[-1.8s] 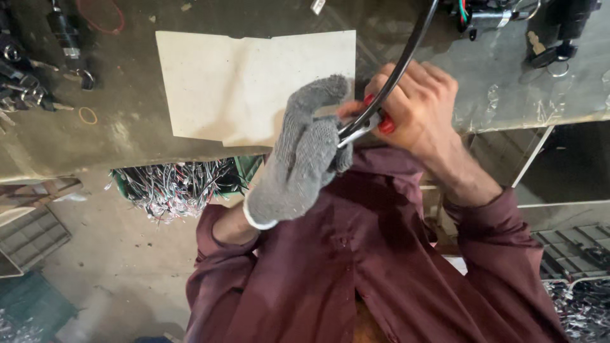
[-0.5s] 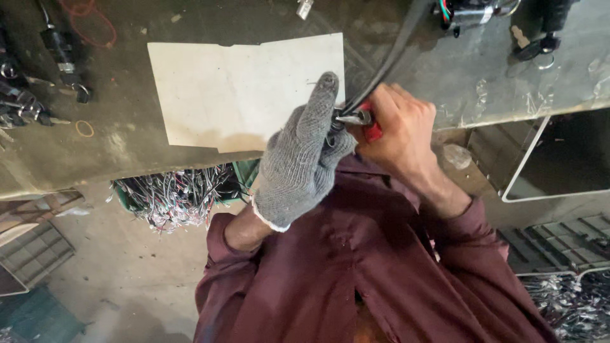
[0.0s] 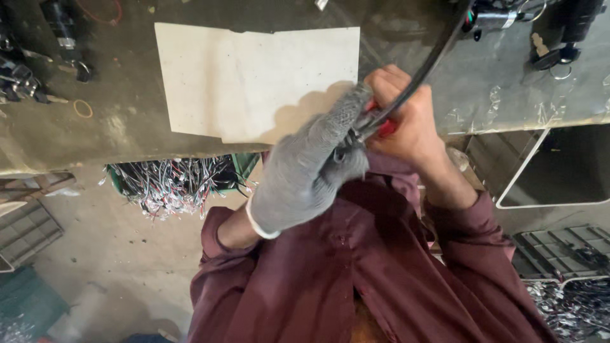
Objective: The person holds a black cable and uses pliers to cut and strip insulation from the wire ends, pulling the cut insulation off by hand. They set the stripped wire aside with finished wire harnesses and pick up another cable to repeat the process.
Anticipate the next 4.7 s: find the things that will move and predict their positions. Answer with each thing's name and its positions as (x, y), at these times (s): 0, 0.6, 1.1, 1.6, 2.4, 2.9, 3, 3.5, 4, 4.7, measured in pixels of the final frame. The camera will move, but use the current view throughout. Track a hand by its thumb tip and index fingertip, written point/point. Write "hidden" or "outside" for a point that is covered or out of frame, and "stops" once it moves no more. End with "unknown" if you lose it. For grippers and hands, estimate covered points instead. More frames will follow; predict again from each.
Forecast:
red and yellow needle-nose pliers: (379, 120) (383, 69) stops
black cable with key switch: (396, 103) (65, 11) stops
black cable with key switch: (492, 17) outside (459, 59) (298, 139) (387, 156) (272, 122) (258, 119) (283, 69) (304, 68) (348, 52)
left hand: (356, 152)/(348, 96) (320, 91)/(269, 27) (333, 115)/(343, 101) (294, 130)/(305, 112) (347, 151)/(374, 152) (339, 123)/(330, 93) (346, 135)/(322, 95) (362, 132)/(350, 96) (368, 136)/(374, 97) (341, 110)/(344, 87)
right hand: (361, 115)/(368, 95) (466, 8)/(488, 13) (400, 91)/(357, 109) (313, 151)/(331, 143) (574, 76)/outside (372, 134)/(373, 91) (364, 138)/(371, 93) (378, 122)/(372, 95) (368, 125)/(357, 119) (359, 119)/(371, 82)

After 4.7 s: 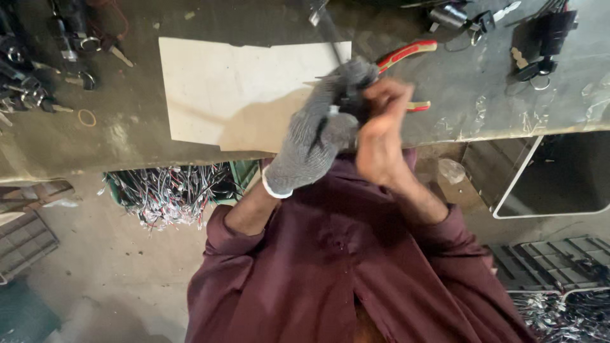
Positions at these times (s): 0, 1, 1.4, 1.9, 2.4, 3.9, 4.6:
red and yellow needle-nose pliers: (385, 72) (384, 123) (378, 130) (386, 139) (388, 144) (385, 140) (383, 139)
black cable with key switch: (341, 65) (399, 107) (379, 98) (394, 104) (400, 105) (403, 105) (403, 121)
left hand: (336, 120)/(339, 98) (371, 170)/(356, 100) (361, 152)/(343, 96) (365, 151)/(344, 105) (366, 156)/(348, 106) (362, 152)/(347, 101) (369, 169)/(362, 123)
right hand: (353, 128)/(364, 93) (352, 118)/(386, 104) (364, 124)/(373, 108) (378, 140)/(387, 120) (381, 141)/(389, 128) (367, 127)/(390, 124) (356, 142)/(378, 127)

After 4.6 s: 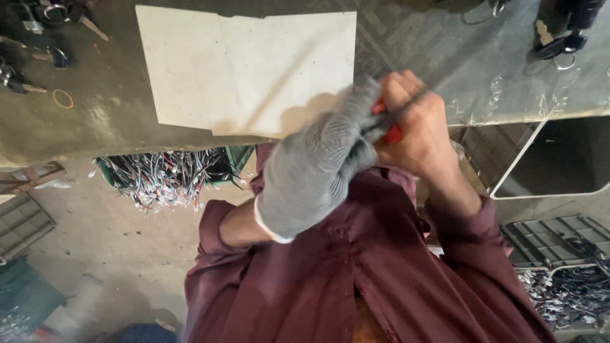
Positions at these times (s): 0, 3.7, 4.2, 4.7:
red and yellow needle-nose pliers: (387, 122) (385, 71) stops
black cable with key switch: (410, 103) (52, 18) stops
left hand: (372, 156)/(366, 106) outside outside outside
right hand: (358, 125)/(382, 109) outside outside (422, 21)/outside

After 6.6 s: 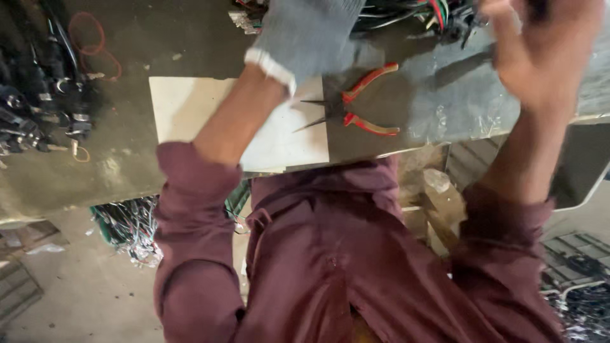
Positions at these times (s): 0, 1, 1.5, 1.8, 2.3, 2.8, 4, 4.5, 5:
red and yellow needle-nose pliers: (349, 108) (349, 108) (349, 108) (349, 108) (349, 108) (349, 108) (349, 108) (360, 107) (351, 131)
black cable with key switch: (534, 11) (298, 180) (418, 194) (339, 170) (271, 152) (252, 136) (329, 91) (325, 101) (354, 118)
bundle of black wire harnesses: (400, 14) (352, 26) stops
left hand: (375, 54)/outside (248, 158)/(278, 140) (394, 213)/(398, 205) (351, 173)/(356, 162) (325, 148)/(311, 127) (336, 154)/(324, 117) (325, 137)/(325, 109) (311, 138)/(317, 125) (316, 163)/(322, 143)
right hand: outside/(509, 3) (304, 179)/(317, 171) (521, 193)/(482, 147) (515, 122)/(518, 82) (340, 145)/(336, 122) (341, 153)/(338, 127) (340, 141)/(333, 117) (350, 130)/(374, 92) (337, 140)/(345, 127)

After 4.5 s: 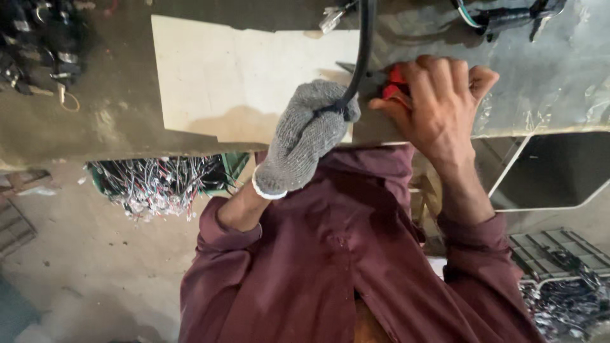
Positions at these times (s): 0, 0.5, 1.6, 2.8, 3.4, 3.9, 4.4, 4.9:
red and yellow needle-nose pliers: (393, 82) (383, 111) (378, 127) (384, 74) stops
black cable with key switch: (360, 71) (391, 97) (402, 90) (58, 8) stops
black cable with key switch: (498, 18) (498, 18) (498, 18) hidden (335, 191) (286, 102) (432, 191) (269, 102)
left hand: (336, 112)/(342, 97) (338, 142)/(345, 119) (341, 131)/(334, 92) (308, 105)/(296, 59) (354, 158)/(360, 131) (344, 145)/(354, 119) (401, 199)/(401, 168) (350, 119)/(348, 95)
right hand: (375, 106)/(409, 66) (360, 116)/(373, 103) (374, 132)/(384, 113) unknown

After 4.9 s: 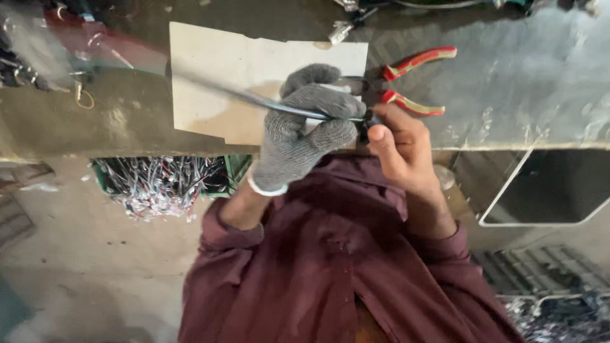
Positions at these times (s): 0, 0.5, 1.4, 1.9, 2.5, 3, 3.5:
red and yellow needle-nose pliers: (389, 85) (389, 85) (389, 85) (389, 85) (411, 84) (381, 129) (379, 132)
black cable with key switch: (276, 107) (264, 139) (305, 78) (345, 86) (380, 87) (401, 111) (385, 100)
left hand: (354, 126)/(353, 104) (368, 153)/(357, 130) (362, 151)/(371, 113) (353, 145)/(359, 132) (344, 131)/(355, 110) (341, 148)/(352, 131) (358, 157)/(341, 100)
right hand: (374, 137)/(364, 115) (370, 144)/(375, 109) (362, 141)/(340, 126) (355, 153)/(341, 127) (378, 114)/(413, 76) (350, 121)/(381, 112) (365, 128)/(377, 109)

